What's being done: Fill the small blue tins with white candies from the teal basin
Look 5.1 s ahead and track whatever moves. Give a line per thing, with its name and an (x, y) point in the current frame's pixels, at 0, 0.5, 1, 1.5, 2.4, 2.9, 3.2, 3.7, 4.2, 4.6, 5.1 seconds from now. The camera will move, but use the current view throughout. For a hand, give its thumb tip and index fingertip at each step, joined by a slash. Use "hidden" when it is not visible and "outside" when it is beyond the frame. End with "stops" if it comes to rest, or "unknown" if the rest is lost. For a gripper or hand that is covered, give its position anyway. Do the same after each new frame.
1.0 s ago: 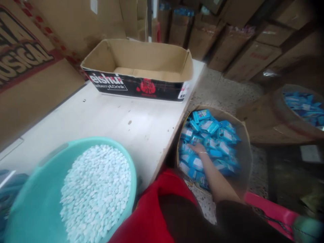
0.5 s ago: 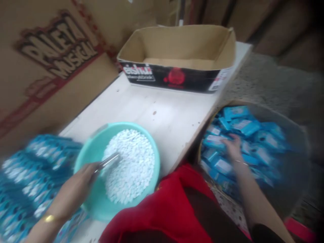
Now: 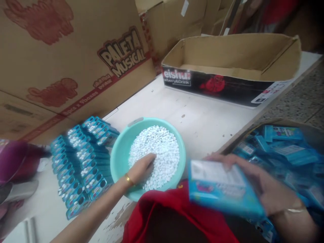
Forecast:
narrow metal scoop: (153, 159) (148, 158) (123, 154) (132, 159) (154, 157) (135, 154) (135, 149) (154, 163) (133, 156) (134, 149) (158, 154)
small blue candy tin: (223, 187) (180, 222) (156, 153) (148, 155) (160, 138) (151, 150) (154, 149) (156, 143) (152, 147) (154, 149) (158, 139)
left hand: (152, 165)/(157, 160) (144, 164)/(147, 155) (114, 165)/(121, 156) (118, 167)/(128, 164) (151, 164)/(154, 160) (123, 160)/(127, 161) (112, 161)/(125, 158) (151, 170)/(154, 168) (122, 163)/(126, 160) (111, 157)/(122, 158) (154, 162)/(160, 157)
right hand: (243, 215)/(220, 178) (216, 235)/(183, 201) (161, 162)/(159, 150) (156, 159)/(150, 151) (164, 147)/(164, 136) (159, 154)/(153, 145) (161, 154)/(155, 145) (161, 150)/(159, 139) (161, 153)/(154, 144) (158, 155)/(153, 145) (163, 147)/(161, 136)

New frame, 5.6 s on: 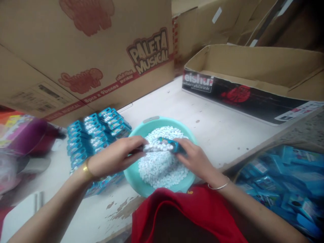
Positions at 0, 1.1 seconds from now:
narrow metal scoop: (153, 147) (168, 158)
small blue candy tin: (170, 145) (176, 140)
left hand: (145, 153)/(148, 152) (167, 164)/(169, 159)
right hand: (177, 151)/(173, 141) (179, 148)/(179, 137)

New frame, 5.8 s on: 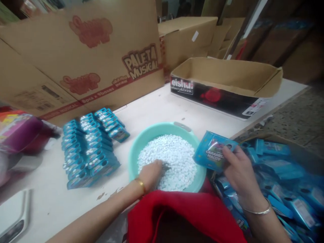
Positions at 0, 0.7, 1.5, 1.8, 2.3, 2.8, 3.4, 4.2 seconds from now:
narrow metal scoop: hidden (155, 142) (151, 128) (155, 140) (158, 145) (163, 137) (165, 149) (161, 136)
small blue candy tin: (215, 152) (190, 137) (174, 140) (184, 133) (184, 132) (171, 140) (180, 132) (172, 140)
right hand: (223, 146)/(221, 142) (192, 144)/(194, 134) (180, 147)/(177, 137) (187, 140)/(189, 131) (187, 140)/(189, 131) (178, 148)/(175, 138) (184, 141)/(185, 131) (178, 149)/(175, 138)

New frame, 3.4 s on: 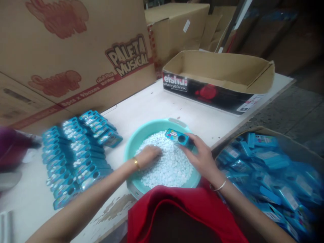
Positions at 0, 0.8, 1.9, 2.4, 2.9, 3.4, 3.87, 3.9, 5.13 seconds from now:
narrow metal scoop: (161, 153) (157, 145) (161, 155) (160, 146) (150, 142) (163, 151) (156, 146) (156, 146) hidden
small blue candy tin: (178, 138) (170, 146) (181, 138) (169, 146) (179, 140) (184, 137) (169, 146) (169, 146) hidden
left hand: (158, 156)/(158, 157) (146, 148)/(145, 150) (155, 158)/(156, 156) (149, 148)/(146, 154) (144, 142)/(144, 144) (160, 154)/(160, 153) (145, 148)/(145, 148) (146, 148)/(145, 149) unknown
right hand: (183, 147)/(183, 136) (176, 155)/(173, 144) (185, 148)/(186, 137) (175, 155)/(172, 144) (183, 148)/(184, 137) (187, 146)/(189, 135) (176, 155)/(173, 144) (176, 155)/(173, 144) (239, 138)/(236, 135)

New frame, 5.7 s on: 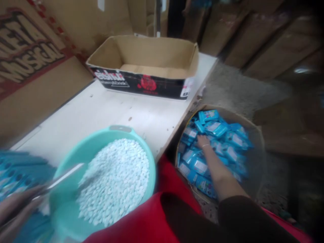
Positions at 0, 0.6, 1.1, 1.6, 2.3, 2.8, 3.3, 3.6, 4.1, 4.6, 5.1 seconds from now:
narrow metal scoop: hidden (124, 179) (68, 188) (68, 203) (116, 169) (82, 190) (65, 200) (63, 176) (118, 180) (76, 188) hidden
small blue candy tin: hidden (199, 144) (117, 165) (103, 179) (114, 162) (114, 162) (108, 174) (111, 168) (114, 160) (108, 172) (112, 165)
right hand: (194, 135)/(196, 132) (203, 147)/(206, 138) (124, 173)/(116, 161) (118, 181)/(102, 175) (119, 172)/(115, 158) (121, 169)/(114, 158) (122, 177)/(106, 170) (121, 175)/(111, 164) (117, 168)/(115, 156) (121, 176)/(106, 167) (121, 173)/(111, 162)

